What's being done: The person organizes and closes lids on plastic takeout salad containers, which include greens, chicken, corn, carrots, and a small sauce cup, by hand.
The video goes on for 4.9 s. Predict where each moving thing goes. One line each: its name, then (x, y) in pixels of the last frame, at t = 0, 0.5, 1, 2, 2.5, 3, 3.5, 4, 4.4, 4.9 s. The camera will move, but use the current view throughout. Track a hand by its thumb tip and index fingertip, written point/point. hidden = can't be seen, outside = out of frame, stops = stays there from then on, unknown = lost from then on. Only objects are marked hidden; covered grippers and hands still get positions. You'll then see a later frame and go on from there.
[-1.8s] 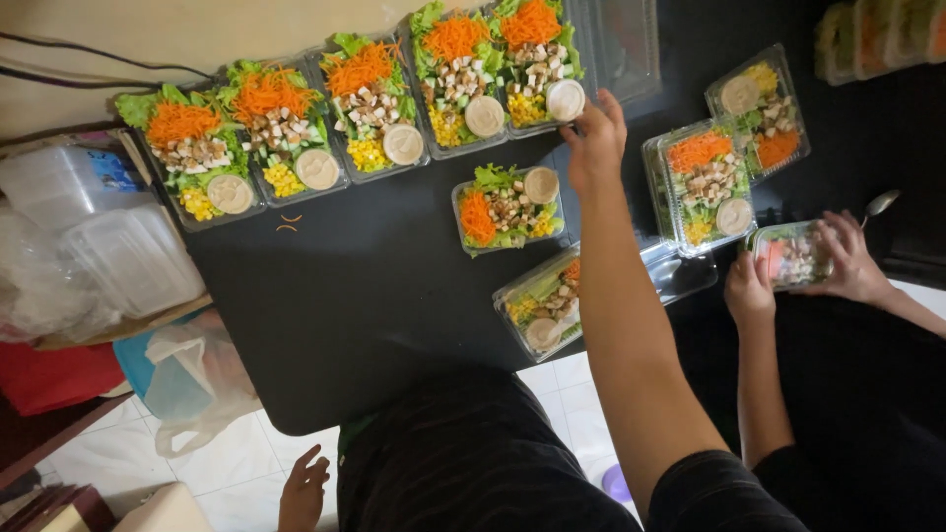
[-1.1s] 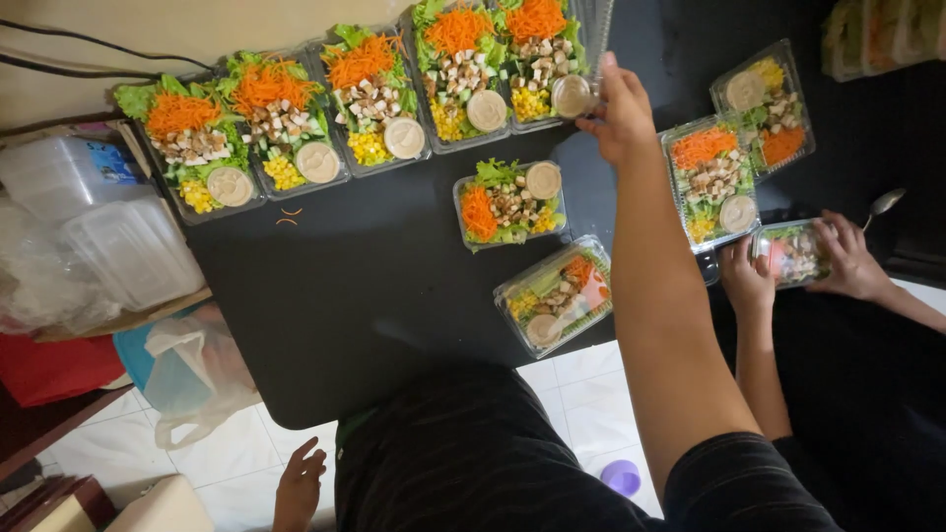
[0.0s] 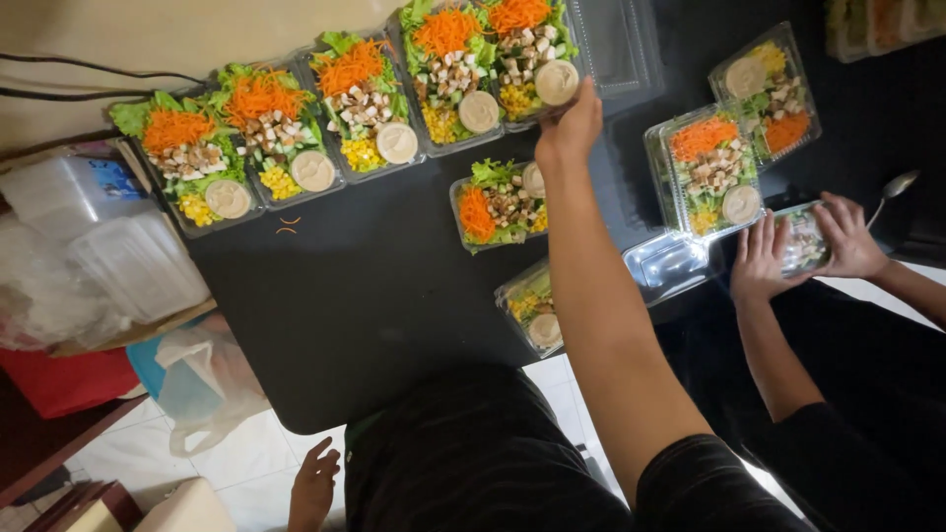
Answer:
clear clamshell salad container: (532, 53) (540, 54) (564, 78) (350, 337) (344, 344) (317, 356) (321, 350) (327, 347) (305, 360) (280, 379)
left hand: (332, 454)/(333, 440) (324, 454)/(325, 441) (321, 435)/(328, 443) (338, 382)/(312, 341) (297, 336)/(315, 313) (268, 350)/(267, 314) (317, 434)/(311, 406) (323, 443)/(318, 411) (289, 474)/(282, 432) (286, 434)/(250, 397)
right hand: (591, 84)/(586, 82) (604, 86)/(595, 75) (623, 121)/(609, 118) (423, 346)/(416, 336) (365, 439)/(368, 391) (439, 350)/(428, 337) (376, 317)/(367, 308) (389, 314)/(387, 307) (379, 323)/(369, 309) (411, 314)/(392, 301)

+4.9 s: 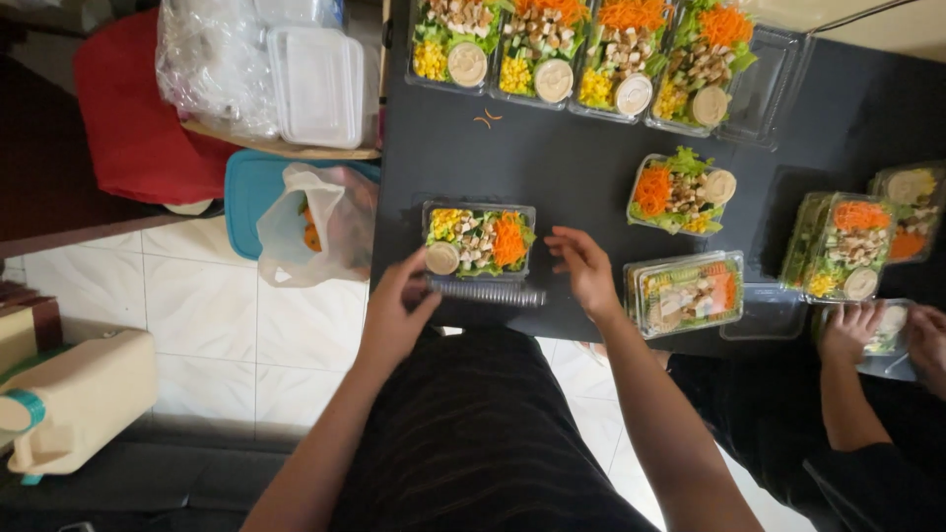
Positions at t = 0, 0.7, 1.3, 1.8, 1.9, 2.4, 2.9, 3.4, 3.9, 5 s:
clear clamshell salad container: (477, 242) (481, 241) (487, 240) (488, 240) (487, 249) (490, 269) (490, 279) (499, 279) (502, 280) (507, 281)
left hand: (437, 297)/(423, 249) (456, 244)/(451, 205) (470, 242)/(457, 203) (447, 220)/(449, 199) (443, 225)/(445, 210) (453, 250)/(442, 230) (446, 255)/(446, 240) (450, 258)/(459, 240) (461, 262)/(471, 237) (470, 256)/(484, 223)
right hand: (565, 248)/(554, 229) (526, 241)/(536, 214) (525, 226)/(523, 203) (532, 220)/(538, 199) (533, 221)/(534, 208) (544, 246)/(545, 243) (544, 257)/(544, 248) (577, 270)/(570, 254) (591, 292)/(586, 278) (600, 302)/(593, 288)

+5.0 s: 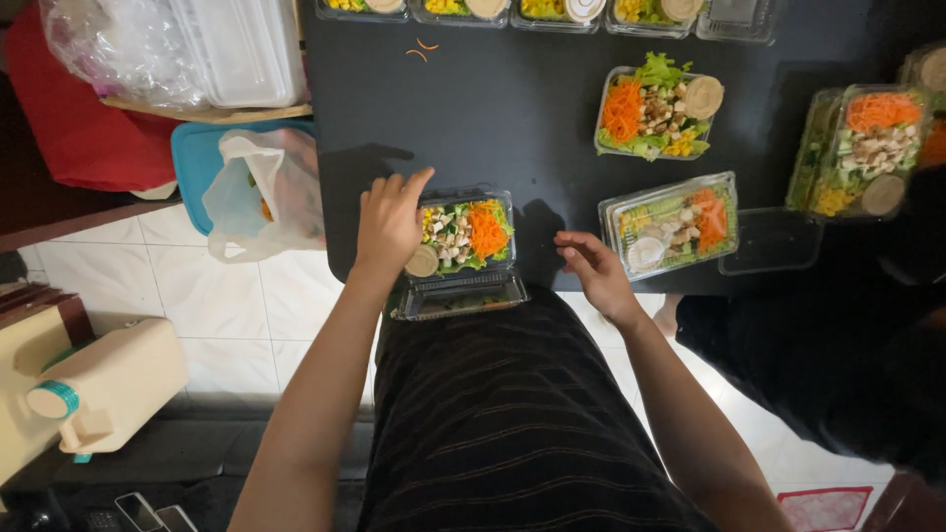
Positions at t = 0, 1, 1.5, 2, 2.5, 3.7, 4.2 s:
clear clamshell salad container: (461, 236) (457, 233) (458, 232) (463, 235) (467, 259) (464, 236) (468, 236)
left hand: (419, 212)/(427, 174) (482, 228)/(501, 195) (430, 280)/(411, 237) (417, 217)/(408, 197) (413, 235)/(415, 226) (416, 276)/(408, 216) (472, 219)/(449, 178)
right hand: (566, 249)/(559, 235) (557, 252)/(552, 239) (511, 259)/(517, 252) (512, 209)/(513, 196) (520, 225)/(518, 221) (514, 267)/(515, 199) (510, 270)/(515, 202)

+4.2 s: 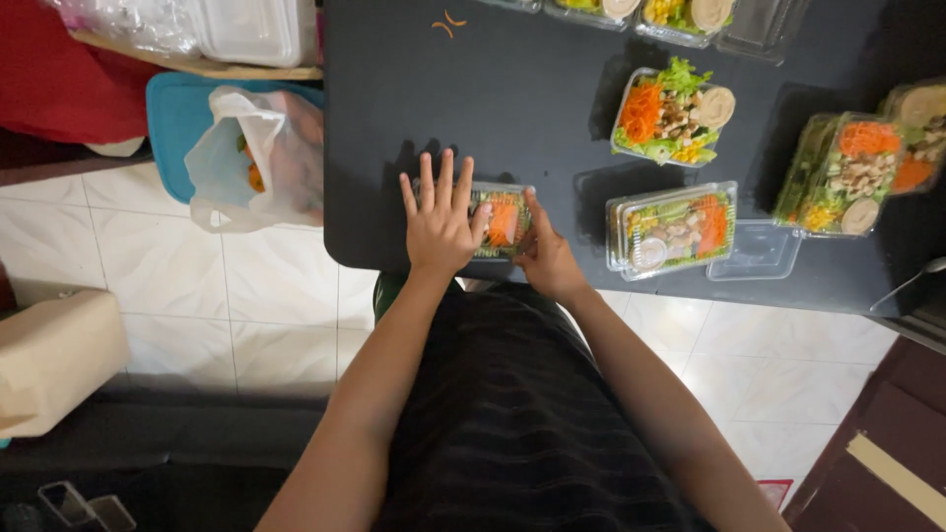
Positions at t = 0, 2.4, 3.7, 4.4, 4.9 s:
clear clamshell salad container: (684, 18) outside (489, 243) (474, 238) (460, 239)
left hand: (489, 204)/(470, 159) (343, 355)/(333, 342) (442, 265)/(446, 214) (425, 271)/(428, 163) (421, 274)/(420, 175)
right hand: (516, 259)/(529, 190) outside (475, 268)/(517, 241) (540, 177)/(544, 172) (502, 192)/(499, 190)

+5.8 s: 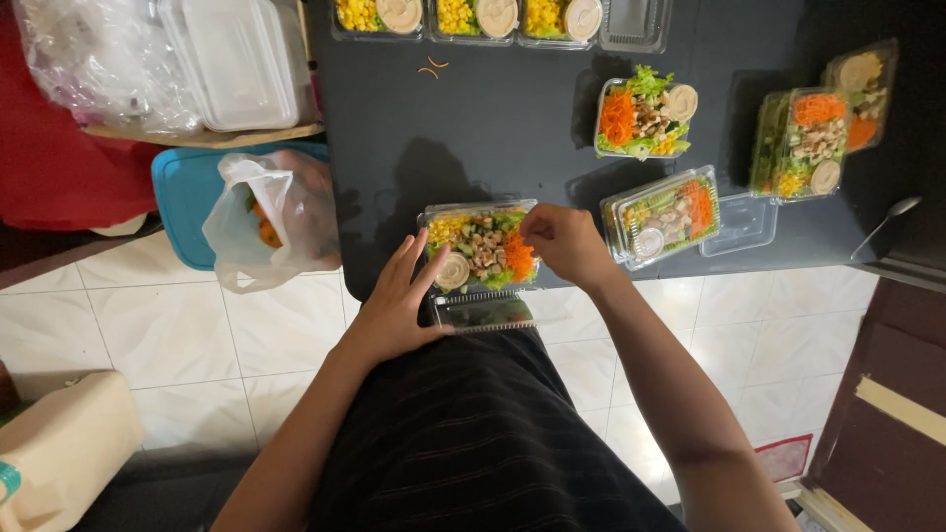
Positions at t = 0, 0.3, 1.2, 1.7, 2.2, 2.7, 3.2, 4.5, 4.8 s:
left hand: (454, 334)/(449, 248) (451, 330)/(446, 243) (450, 315)/(440, 228) (449, 314)/(443, 227) (447, 311)/(439, 224) (457, 292)/(444, 215) (486, 252)/(517, 212) (460, 239)/(455, 196) (457, 239)/(450, 197)
right hand: (534, 241)/(522, 232) (556, 232)/(550, 219) (541, 233)/(534, 220) (540, 267)/(545, 242) (535, 258)/(542, 236) (536, 236)/(530, 219) (525, 230)/(531, 219) (539, 220)/(534, 223) (538, 216)/(534, 237)

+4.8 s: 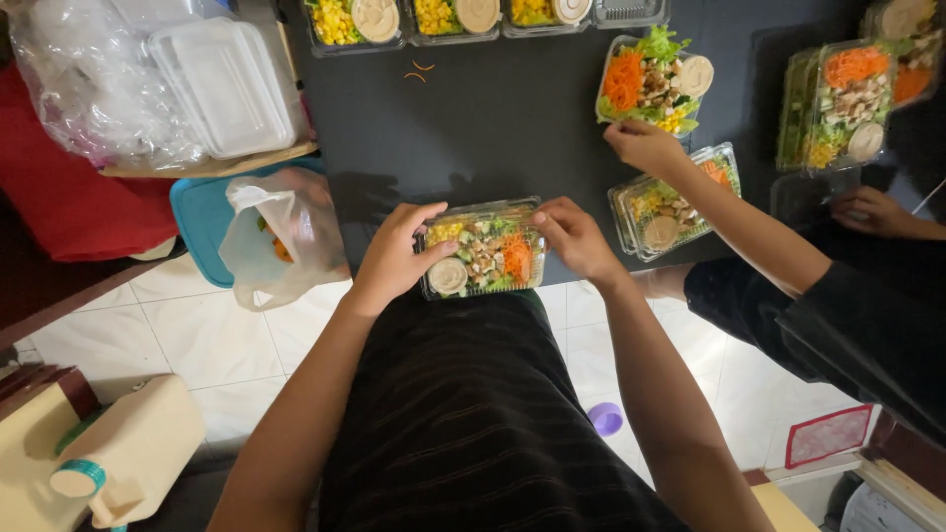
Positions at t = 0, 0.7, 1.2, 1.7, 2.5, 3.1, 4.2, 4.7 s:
left hand: (454, 246)/(444, 204) (426, 238)/(420, 200) (421, 238)/(428, 226) (419, 244)/(425, 229) (435, 296)/(428, 232) (446, 294)/(430, 235) (430, 227)/(404, 203) (477, 245)/(431, 229)
right hand: (537, 215)/(537, 235) (531, 221)/(530, 208) (543, 239)/(540, 225) (538, 237)/(537, 234) (537, 299)/(553, 226) (541, 281)/(546, 207) (546, 251)/(556, 199) (530, 246)/(550, 193)

